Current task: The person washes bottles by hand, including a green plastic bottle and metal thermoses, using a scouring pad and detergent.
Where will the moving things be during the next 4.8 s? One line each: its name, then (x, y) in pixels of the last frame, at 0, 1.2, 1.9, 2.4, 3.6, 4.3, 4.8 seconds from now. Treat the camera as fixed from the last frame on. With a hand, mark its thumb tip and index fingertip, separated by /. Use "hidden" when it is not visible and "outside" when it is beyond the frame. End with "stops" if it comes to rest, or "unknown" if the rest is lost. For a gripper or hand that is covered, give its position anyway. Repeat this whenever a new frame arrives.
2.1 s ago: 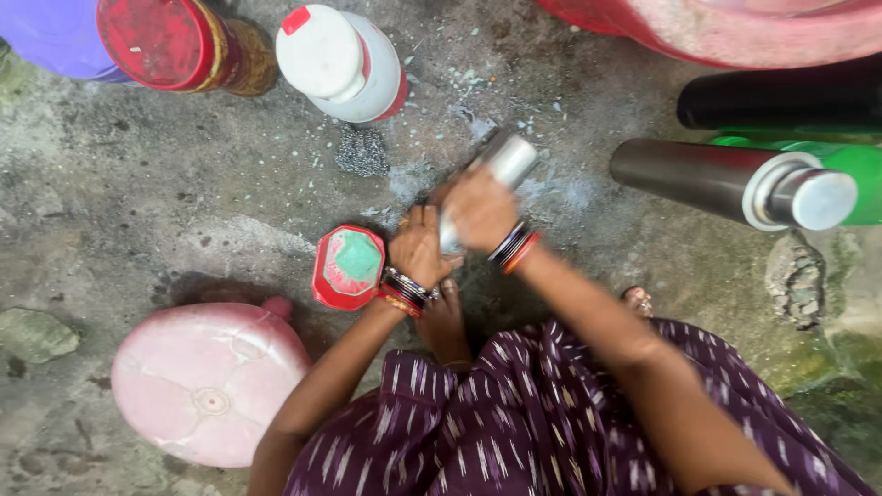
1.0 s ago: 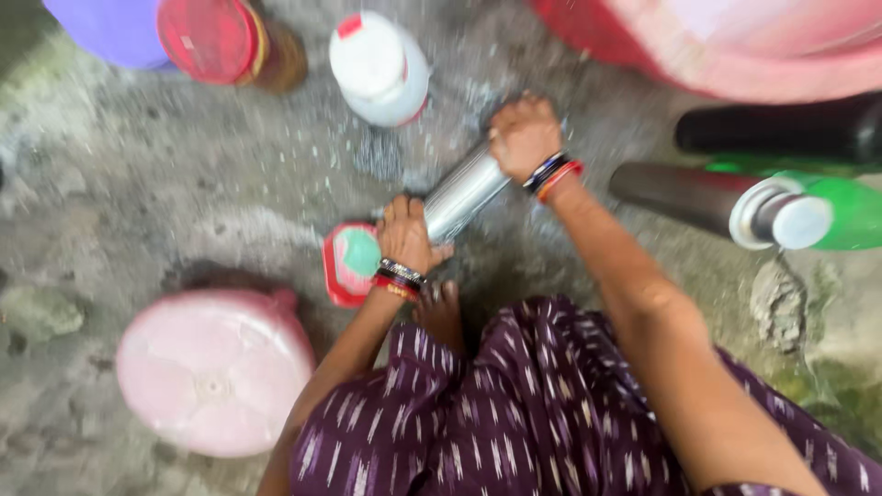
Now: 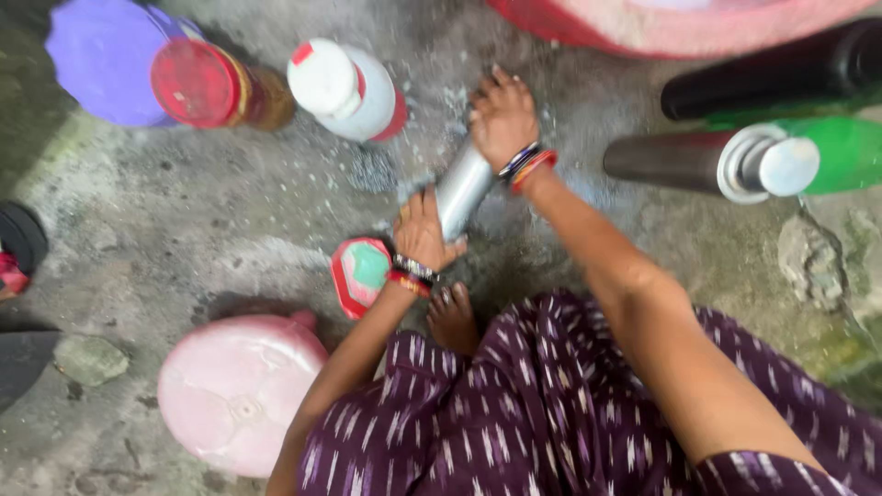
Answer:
steel thermos bottle: (469, 176) (456, 184) (485, 192) (478, 203) (472, 196) (469, 180) (472, 172)
left hand: (462, 243)/(426, 183) (470, 233)/(463, 214) (456, 266)/(427, 228) (450, 277)/(421, 241) (448, 265)/(430, 230) (458, 261)/(424, 226) (463, 260)/(426, 220)
right hand: (472, 113)/(471, 94) (449, 160)/(434, 155) (450, 219)/(442, 197) (463, 213)/(457, 187) (430, 245)/(428, 231) (450, 211)/(443, 202) (448, 207)/(446, 200)

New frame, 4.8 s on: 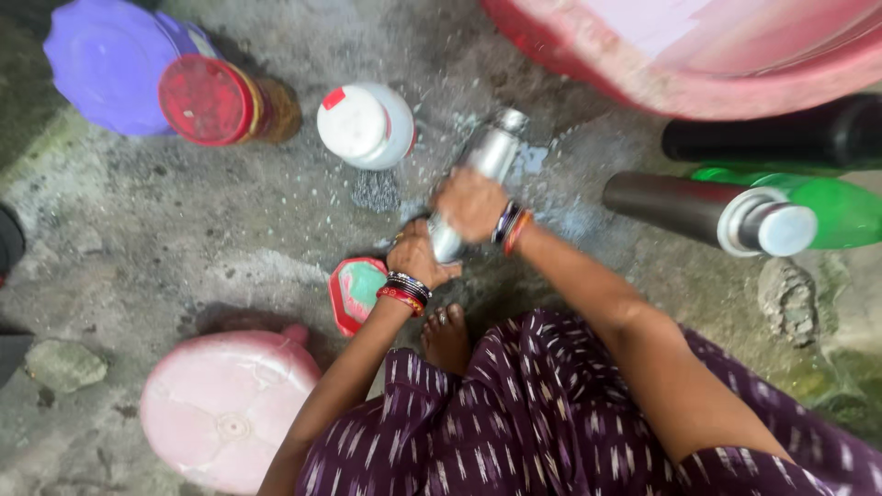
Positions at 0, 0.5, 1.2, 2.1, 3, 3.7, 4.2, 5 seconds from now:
steel thermos bottle: (475, 183) (484, 167) (489, 196) (183, 260) (207, 234) stops
steel thermos bottle: (706, 212) (706, 212) (706, 212) (706, 212) (706, 212) (624, 231) (569, 237) (569, 209)
green scouring pad: hidden hidden hidden (441, 239) (881, 241) hidden hidden hidden
left hand: (457, 269)/(422, 225) (462, 248)/(435, 182) (499, 261)/(481, 208) (278, 175)/(179, 185) (508, 273)/(500, 224) (645, 251)/(645, 170) (603, 237)/(595, 184) (621, 213)/(624, 163)
right hand: (448, 215)/(446, 208) (461, 183)/(460, 161) (528, 172)/(520, 137) (427, 207)/(402, 204) (849, 214)/(836, 188) (648, 216)/(637, 183) (574, 226)/(566, 179) (564, 229)/(555, 172)

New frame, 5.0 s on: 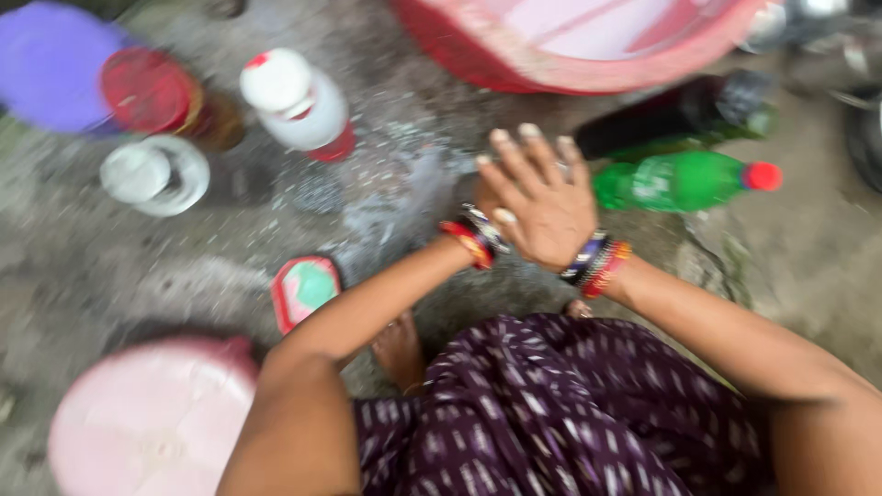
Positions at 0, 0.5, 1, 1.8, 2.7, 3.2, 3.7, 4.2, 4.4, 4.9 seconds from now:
steel thermos bottle: (513, 196) (513, 185) (520, 190) (512, 193) (532, 207) (535, 213) (499, 223) (439, 233) (437, 243) (496, 202)
green scouring pad: hidden hidden hidden hidden hidden hidden (495, 196) (438, 221) (443, 205) (372, 213)
left hand: (560, 203)/(557, 158) (600, 198)/(592, 167) (605, 207)/(598, 172) (608, 218)/(604, 165) (593, 246)/(592, 188) (566, 247)/(564, 203) (519, 256)/(503, 175) (467, 261)/(431, 202) (443, 284)/(422, 229) (466, 244)/(462, 226)
right hand: (507, 202)/(494, 151) (539, 196)/(523, 149) (546, 187)/(533, 144) (548, 216)/(538, 173) (561, 161)/(548, 151) (526, 170)/(515, 156) (476, 165)/(454, 163) (421, 187)/(425, 193) (423, 167)/(424, 173) (384, 213)/(367, 206)

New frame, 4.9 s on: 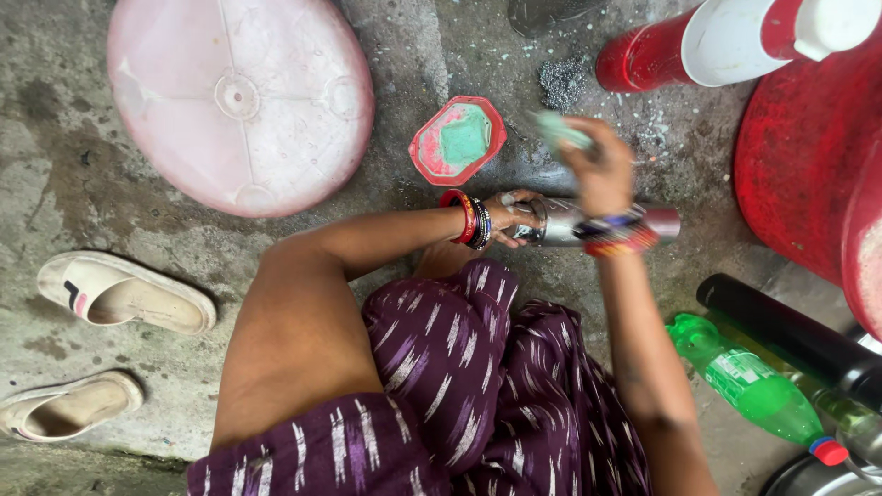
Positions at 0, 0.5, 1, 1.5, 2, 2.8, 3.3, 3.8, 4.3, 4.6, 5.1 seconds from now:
steel thermos bottle: (590, 223) (595, 235) (577, 220) (591, 229) (580, 221) (571, 220) (579, 216) (580, 210) (590, 207) (627, 202) (595, 174)
green scouring pad: (558, 131) (468, 150) (651, 199) (569, 224) hidden hidden hidden hidden hidden hidden hidden
left hand: (539, 225)/(540, 206) (529, 231)/(522, 227) (518, 209)/(515, 179) (512, 243)/(548, 188) (505, 235)/(522, 194) (498, 242)/(521, 192) (497, 236)/(531, 187) (508, 234)/(527, 184) (517, 230)/(542, 178) (537, 224)/(576, 175) (520, 191)/(582, 153)
right hand: (565, 143)/(564, 122) (484, 150)/(476, 141) (652, 227)/(660, 214) (594, 225)/(592, 212) (537, 190)/(551, 170) (588, 197)/(617, 171) (616, 192)/(646, 170) (615, 180)/(644, 159) (644, 186)/(652, 177) (597, 176)/(627, 155) (653, 153)/(644, 160)

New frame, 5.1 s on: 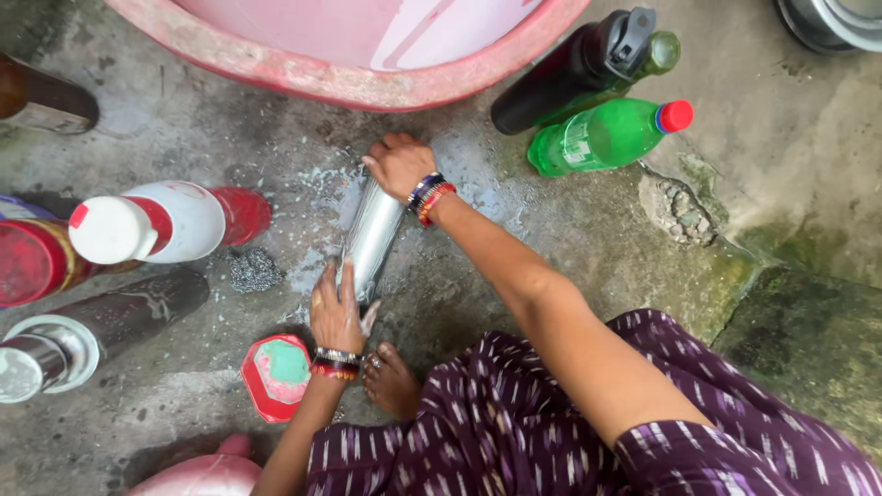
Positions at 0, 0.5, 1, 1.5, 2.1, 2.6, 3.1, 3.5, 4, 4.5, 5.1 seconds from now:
steel thermos bottle: (375, 227) (389, 225) (375, 232) (370, 216) (372, 228) (363, 229) (403, 210) (407, 237) (407, 235) (419, 226) (406, 219)
green scouring pad: hidden hidden hidden hidden hidden hidden (440, 196) (419, 227) (391, 267) hidden hidden
left hand: (374, 304)/(342, 258) (371, 298)/(351, 246) (382, 296)/(342, 273) (375, 294)/(344, 267) (369, 296)/(330, 263) (369, 287)/(326, 260) (428, 293)/(393, 253) (402, 287)/(400, 275) (380, 290)/(346, 255) (375, 275)/(358, 257) (378, 292)/(357, 260)
right hand: (369, 162)/(381, 160) (382, 151)/(393, 151) (365, 206)/(368, 196) (336, 232)/(322, 207) (358, 177)/(352, 154) (340, 177)/(332, 157) (420, 131)/(392, 143) (344, 267)/(352, 249) (375, 240)/(376, 233) (357, 263)/(361, 245) (385, 223)/(380, 200)

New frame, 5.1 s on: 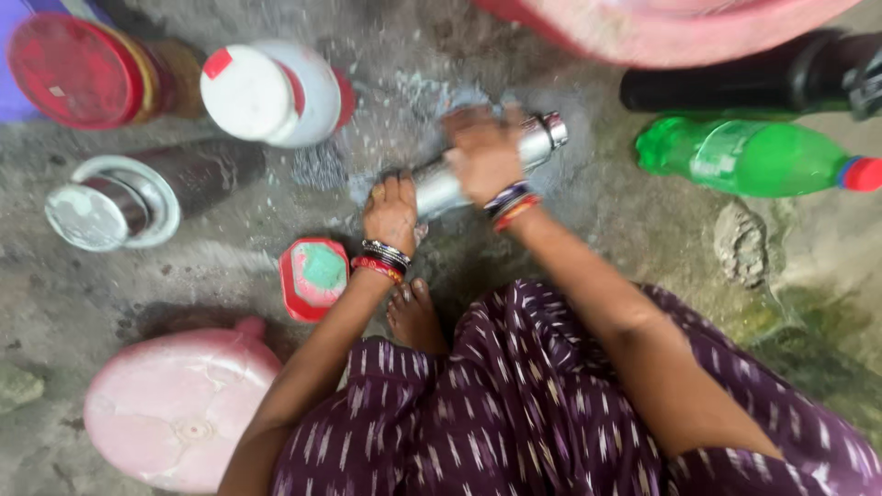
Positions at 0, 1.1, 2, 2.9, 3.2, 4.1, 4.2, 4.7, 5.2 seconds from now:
steel thermos bottle: (475, 168) (486, 164) (431, 181) (519, 147) (519, 129) (476, 131) (465, 118) (444, 123) (441, 141)
green scouring pad: hidden hidden (520, 144) (536, 95) (521, 104) (482, 127) (478, 165) (458, 153) (454, 175)
left hand: (417, 232)/(409, 191) (431, 224)/(412, 171) (486, 202)/(501, 130) (544, 191)/(484, 111) (521, 106)/(521, 87) (483, 112)/(491, 104) (473, 93)/(475, 80) (454, 112)/(451, 92) (445, 124)/(442, 112)
right hand: (454, 164)/(455, 137) (533, 96)/(541, 65) (517, 107)/(506, 100) (515, 29)/(486, 66) (544, 128)/(524, 96) (497, 52)/(459, 60) (508, 133)/(478, 102) (476, 122)/(448, 96) (454, 111)/(427, 94)

